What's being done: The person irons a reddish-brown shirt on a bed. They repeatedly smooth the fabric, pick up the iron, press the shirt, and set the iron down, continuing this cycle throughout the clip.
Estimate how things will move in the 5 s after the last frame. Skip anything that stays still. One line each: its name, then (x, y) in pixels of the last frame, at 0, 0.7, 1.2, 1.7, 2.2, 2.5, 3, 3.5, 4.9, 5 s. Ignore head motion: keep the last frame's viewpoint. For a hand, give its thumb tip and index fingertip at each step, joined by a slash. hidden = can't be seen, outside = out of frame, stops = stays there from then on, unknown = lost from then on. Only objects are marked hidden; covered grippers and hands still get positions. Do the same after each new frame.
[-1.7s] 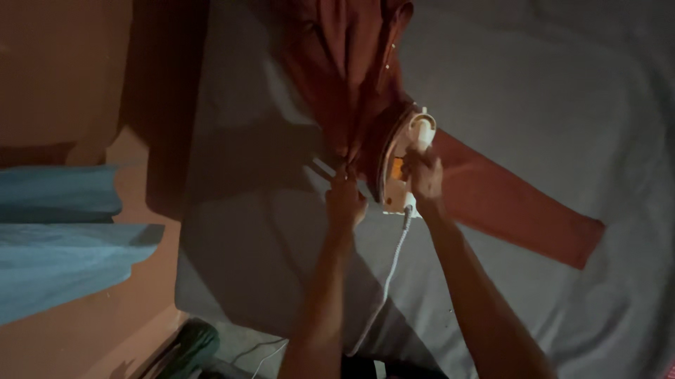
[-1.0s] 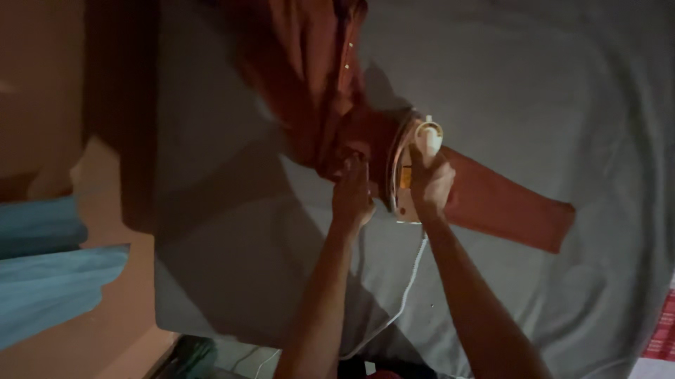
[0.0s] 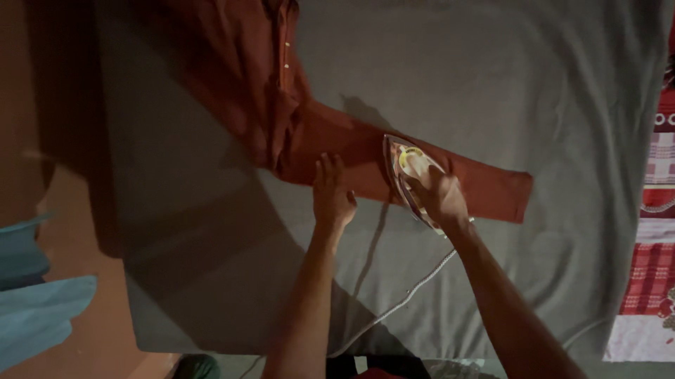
white and chrome clothes iron: (420, 182) (355, 169) (330, 152) (336, 177) (339, 172) (341, 150) (358, 179) (369, 171) (389, 177) (393, 173)
reddish-brown long-sleeved shirt: (293, 114) (285, 122) (276, 120) (281, 113) (276, 111) (284, 109) (281, 116) (265, 123) (275, 118) (277, 117)
left hand: (347, 188)/(332, 156) (283, 180)/(267, 176) (268, 189)/(271, 181) (269, 179)/(272, 179) (258, 179)/(269, 175) (276, 179)/(282, 180) (295, 183)/(276, 177) (329, 203)/(309, 170) (323, 217)/(296, 171) (329, 216)/(302, 168)
right hand: (411, 186)/(406, 174) (342, 177)/(350, 158) (317, 143)/(328, 142) (314, 189)/(328, 173) (326, 147)/(343, 156) (330, 118)/(342, 136) (356, 155)/(364, 164) (358, 154)/(372, 153) (384, 144)/(398, 167) (389, 139)/(402, 165)

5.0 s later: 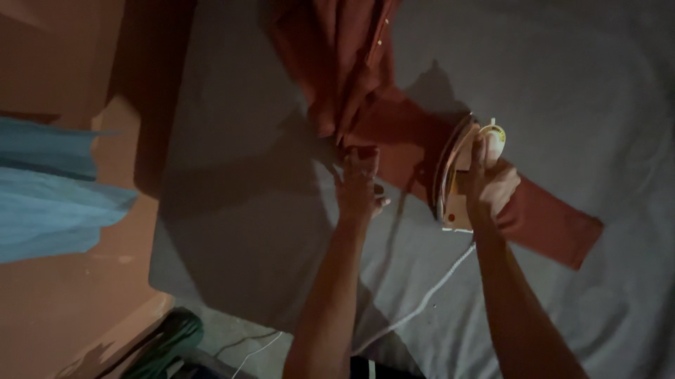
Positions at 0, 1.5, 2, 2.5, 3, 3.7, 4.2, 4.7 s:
white and chrome clothes iron: (469, 173) (509, 203) (465, 189) (458, 174) (447, 174) (451, 204) (469, 186) (504, 197)
reddish-brown long-sleeved shirt: (365, 93) (322, 79) (314, 84) (321, 84) (330, 87) (332, 89) (331, 86) (319, 87)
left hand: (388, 202)/(375, 149) (382, 173)/(363, 154) (372, 167)/(362, 165) (382, 190)/(374, 159) (373, 199)/(367, 165) (365, 198)/(367, 160) (393, 190)/(391, 155) (411, 197)/(416, 164)
right hand: (478, 137)/(479, 168) (506, 175)/(511, 183) (458, 187)/(463, 172) (449, 157)/(452, 154) (434, 144)/(442, 159) (425, 215)/(442, 203) (467, 155)/(476, 181) (506, 162)/(517, 192)

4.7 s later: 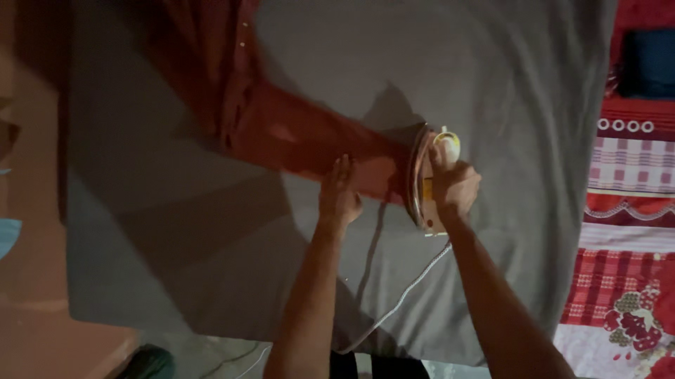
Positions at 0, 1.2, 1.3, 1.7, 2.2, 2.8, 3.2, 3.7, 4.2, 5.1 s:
white and chrome clothes iron: (435, 179) (459, 213) (460, 210) (463, 193) (441, 192) (420, 201) (345, 216) (161, 313) outside hidden
reddish-brown long-sleeved shirt: (243, 93) (258, 98) (259, 99) (264, 91) (267, 81) (248, 41) (248, 41) (248, 41) (248, 41) hidden
left hand: (352, 192)/(351, 158) (382, 209)/(383, 180) (375, 211)/(372, 184) (361, 200)/(358, 180) (357, 197)/(352, 178) (349, 193)/(343, 191) (310, 191)/(314, 197) (159, 286)/(191, 274) outside unknown
right hand: (429, 144)/(447, 171) (451, 195)/(457, 193) (458, 181)/(466, 190) (469, 161)/(466, 174) (419, 195)/(430, 185) (416, 176)/(420, 196) (349, 185)/(345, 202) (169, 283)/(177, 286) outside outside

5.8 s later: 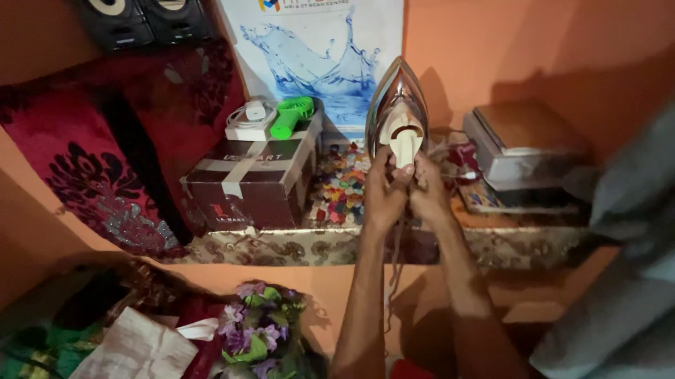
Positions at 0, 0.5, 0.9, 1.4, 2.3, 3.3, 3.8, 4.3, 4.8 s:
white and chrome clothes iron: (400, 128) (374, 90) (372, 95) (379, 91) (379, 91) hidden hidden hidden hidden
left hand: (411, 167)/(404, 145) (387, 121)/(381, 105) (385, 123)/(378, 110) (373, 121)/(365, 117) (475, 166)/(481, 178) outside outside outside outside
right hand: (396, 171)/(393, 159) (377, 132)/(373, 122) (376, 136)/(372, 126) (386, 131)/(393, 116) (560, 198)/(560, 196) outside outside outside outside

